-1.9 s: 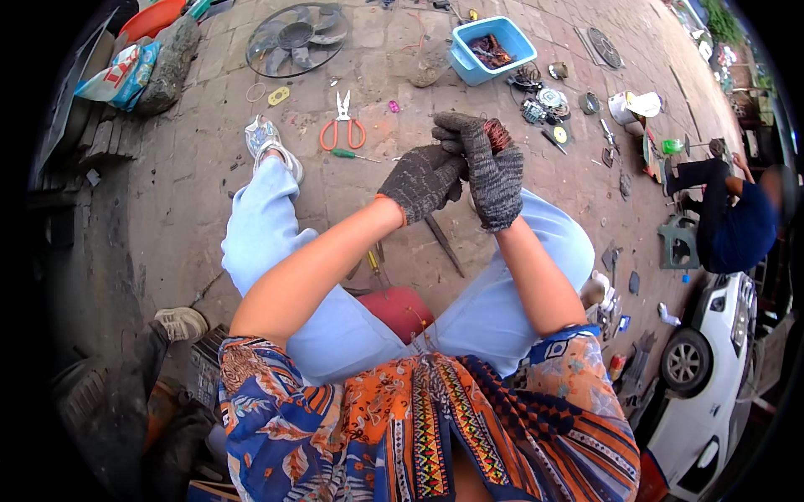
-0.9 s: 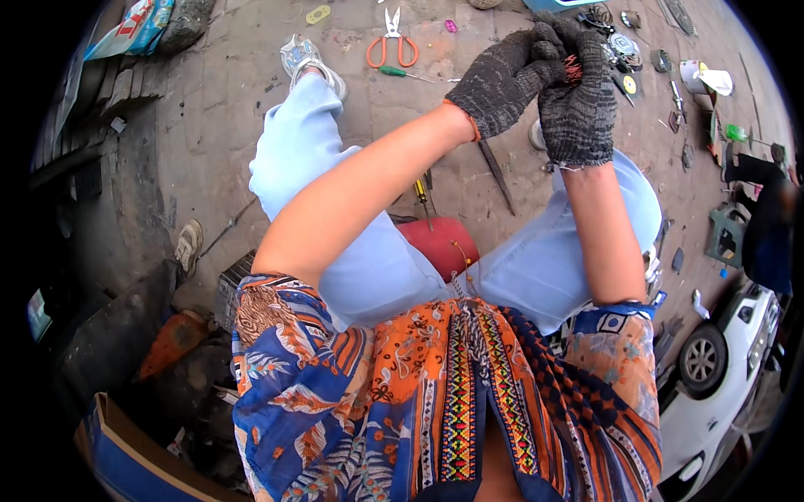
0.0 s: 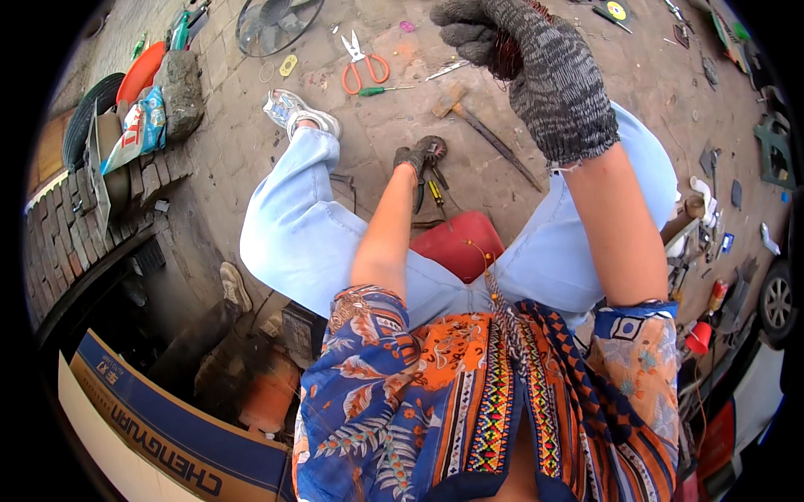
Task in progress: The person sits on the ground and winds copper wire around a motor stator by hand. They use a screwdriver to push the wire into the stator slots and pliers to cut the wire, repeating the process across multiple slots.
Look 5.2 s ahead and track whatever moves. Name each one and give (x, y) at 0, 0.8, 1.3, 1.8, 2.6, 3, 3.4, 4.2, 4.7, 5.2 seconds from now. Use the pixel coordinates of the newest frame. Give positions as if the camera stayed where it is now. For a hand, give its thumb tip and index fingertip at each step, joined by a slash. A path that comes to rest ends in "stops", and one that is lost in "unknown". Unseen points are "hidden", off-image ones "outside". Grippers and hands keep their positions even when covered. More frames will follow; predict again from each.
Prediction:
bundle of copper wire: (513, 44) (519, 5) (515, 63) (521, 59) (480, 64) (509, 65) (493, 87) (544, 95) (546, 99) (555, 94)
motor stator with copper windings: (432, 148) (426, 65) (383, 91) (378, 92) (421, 119) (437, 143) (401, 162) (418, 120) (421, 126) (435, 130)
left hand: (427, 139)/(416, 150) (430, 72)/(395, 46) (414, 115)/(333, 37) (401, 109)/(317, 38) (460, 172)/(351, 67) (389, 200)/(369, 124) (263, 147)/(343, 112) (457, 214)/(364, 42) (461, 210)/(367, 42) (476, 206)/(366, 52)
right hand: outside/(452, 21) (467, 20)/(464, 19) (447, 138)/(439, 73) (465, 134)/(458, 87) (422, 147)/(412, 78) (440, 116)/(418, 68) (432, 136)/(407, 88) (444, 128)/(429, 54) (445, 129)/(420, 58) (456, 121)/(424, 58)

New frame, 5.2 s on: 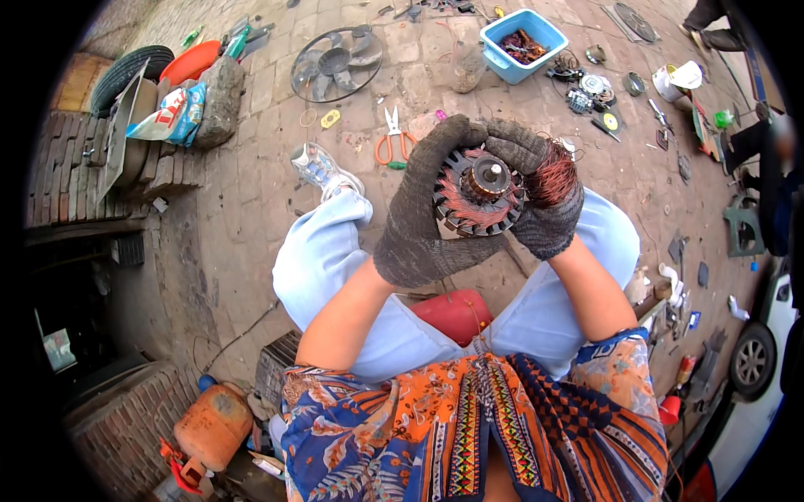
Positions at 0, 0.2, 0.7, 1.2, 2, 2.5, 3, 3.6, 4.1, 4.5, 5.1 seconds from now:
bundle of copper wire: (553, 177) (550, 177) (542, 173) (556, 186) (579, 209) (578, 208) (573, 206) (565, 214) (571, 222) (573, 225) (591, 234)
motor stator with copper windings: (479, 191) (476, 190) (467, 179) (471, 191) (475, 209) (474, 210) (468, 204) (457, 209) (459, 220) (455, 225) (467, 232)
left hand: (497, 246)/(460, 128) (493, 246)/(458, 130) (493, 224)/(444, 119) (487, 244)/(452, 127) (455, 203)/(465, 153) (452, 197)/(467, 158) (457, 190)/(478, 165) (466, 185)/(469, 142) (449, 277)/(467, 146) (451, 225)/(461, 146) (466, 290)/(474, 157)
right hand: (487, 190)/(477, 143) (485, 192)/(474, 142) (478, 191)/(479, 140) (480, 195)/(475, 148) (491, 218)/(482, 177) (502, 205)/(487, 173) (496, 208)/(480, 171) (488, 220)/(471, 185) (495, 222)/(469, 188) (491, 231)/(477, 193) (506, 218)/(495, 198)

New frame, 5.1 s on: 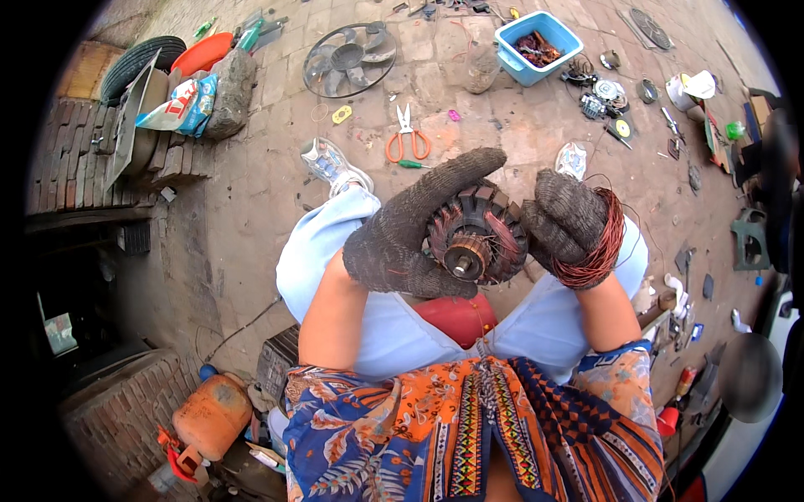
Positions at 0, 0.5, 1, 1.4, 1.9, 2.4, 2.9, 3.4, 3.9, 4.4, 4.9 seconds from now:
bundle of copper wire: (601, 243) (584, 198) (567, 235) (578, 234) (585, 213) (569, 189) (550, 174) (542, 167) (536, 170) (562, 176) (547, 175)
motor stator with copper windings: (476, 236) (456, 218) (458, 246) (470, 238) (483, 216) (490, 196) (484, 182) (489, 179) (489, 186) (496, 188) (478, 183)
left hand: (473, 295)/(487, 161) (454, 263)/(458, 134) (461, 246)/(494, 147) (473, 210)/(498, 152) (460, 250)/(496, 151) (488, 236)/(480, 140) (504, 228)/(460, 146) (509, 227)/(444, 140) (517, 229)/(434, 127) (502, 243)/(435, 126) (508, 243)/(434, 128)
right hand: (516, 224)/(506, 203) (504, 210)/(497, 165) (481, 265)/(463, 213) (490, 263)/(474, 197) (495, 239)/(493, 197) (502, 212)/(510, 165) (493, 195)/(498, 155) (490, 189)/(491, 151) (501, 184)/(483, 153) (518, 176)/(506, 143) (488, 180)/(489, 142)

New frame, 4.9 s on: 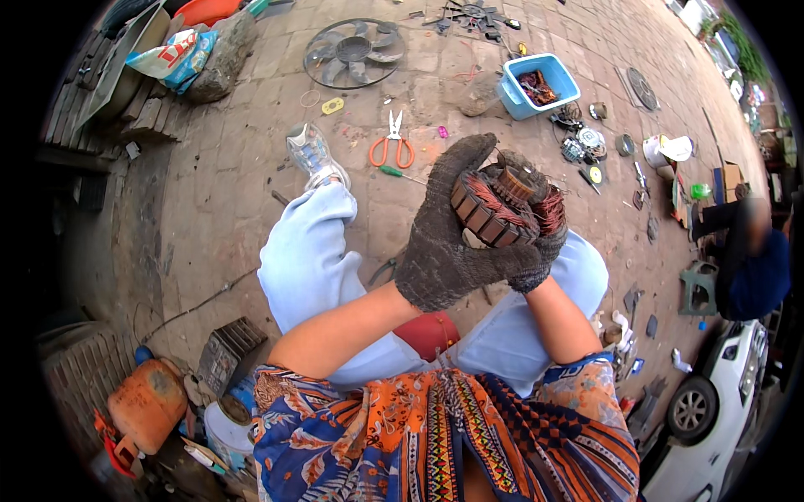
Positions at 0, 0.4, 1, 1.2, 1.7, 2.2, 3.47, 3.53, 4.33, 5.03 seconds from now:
bundle of copper wire: (551, 210) (542, 200) (435, 247) (426, 278) (451, 247) (491, 199) (622, 224) (622, 226) (615, 244) (583, 234)
motor stator with copper windings: (496, 206) (472, 186) (384, 134) (380, 151) (391, 177) (383, 158) (400, 165) (399, 165) (397, 170) (389, 170)
bent-tip screwdriver with black and yellow handle: hidden hidden (417, 274) hidden hidden hidden (516, 199) (517, 201) (505, 214) (489, 205)
left hand: (529, 266)/(478, 146) (505, 231)/(456, 139) (438, 145)/(386, 99) (416, 175)/(369, 116) (424, 208)/(378, 148) (421, 178)/(358, 115) (453, 199)/(372, 123) (453, 199)/(370, 123) (448, 201)/(370, 133) (426, 184)/(365, 135)
right hand: (498, 204)/(503, 169) (472, 212)/(493, 157) (428, 260)/(426, 254) (420, 287)/(420, 278) (432, 283)/(432, 278) (484, 219)/(488, 210) (544, 236)/(560, 210) (544, 238)/(560, 212) (537, 245)/(549, 231) (517, 240)/(521, 216)

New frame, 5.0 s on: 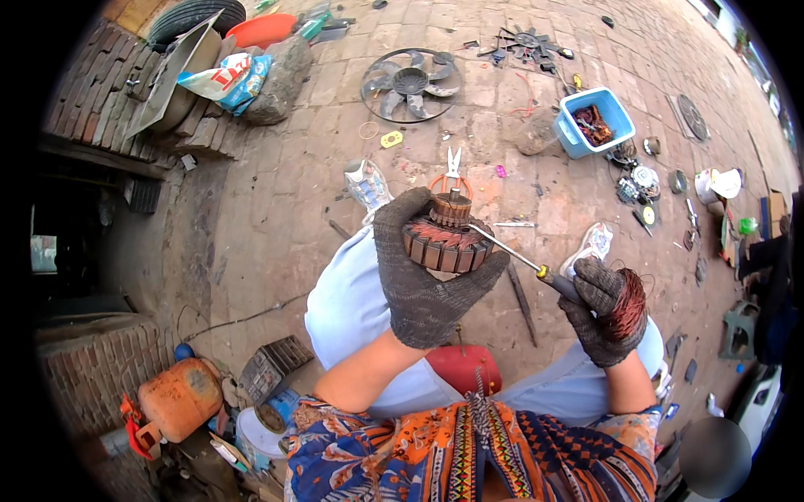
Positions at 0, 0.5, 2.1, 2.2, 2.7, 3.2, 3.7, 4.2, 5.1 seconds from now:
bundle of copper wire: (627, 305) (612, 297) (588, 286) (585, 286) (577, 295) (606, 292) (606, 300) (579, 300) (614, 285)
motor stator with copper windings: (447, 238) (442, 235) (462, 249) (456, 243) (467, 268) (457, 252) (458, 248) (459, 258) (464, 261)
bent-tip screwdriver with black and yellow handle: (541, 271) (532, 267) (541, 278) (536, 272) (534, 294) (549, 279) (541, 278) (531, 288) (562, 282)
left hand: (483, 251)/(424, 203) (485, 254)/(419, 203) (499, 272)/(448, 220) (498, 264)/(442, 217) (495, 288)/(455, 228) (502, 274)/(437, 218) (500, 268)/(437, 218) (493, 275)/(441, 229) (512, 299)/(448, 221)
right hand: (565, 305)/(571, 285) (555, 307)/(556, 277) (546, 310)/(546, 285) (538, 304)/(541, 281) (539, 324)/(537, 298) (552, 300)/(552, 280) (556, 303)/(549, 278) (537, 319)/(537, 297) (559, 304)/(565, 280)

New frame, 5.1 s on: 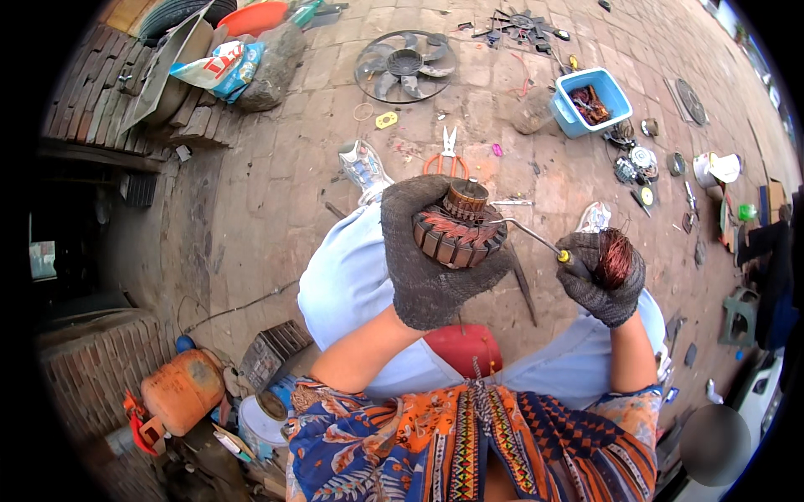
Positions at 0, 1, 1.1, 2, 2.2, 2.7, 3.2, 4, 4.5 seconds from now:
bundle of copper wire: (614, 259) (599, 263) (599, 264) (622, 263) (621, 275) (600, 285) (587, 238) (578, 236) (600, 212)
motor stator with copper windings: (460, 230) (458, 222) (458, 222) (470, 249) (475, 269) (472, 281) (479, 244) (496, 266) (530, 284)
bent-tip screwdriver with black and yellow handle: (562, 255) (541, 255) (540, 257) (570, 276) (572, 296) (550, 307) (535, 268) (561, 283) (569, 250)
left hand: (510, 270)/(443, 189) (494, 259)/(436, 185) (490, 259)/(439, 186) (475, 266)/(484, 211) (464, 302)/(488, 223) (445, 290)/(497, 239) (476, 269)/(494, 196) (487, 306)/(508, 207) (519, 255)/(531, 228)
right hand: (559, 278)/(564, 253) (547, 282)/(551, 260) (547, 284)/(552, 261) (590, 301)/(590, 278) (593, 324)/(595, 291) (587, 332)/(594, 293) (554, 266)/(561, 248) (553, 254)/(540, 265) (568, 229)/(557, 235)

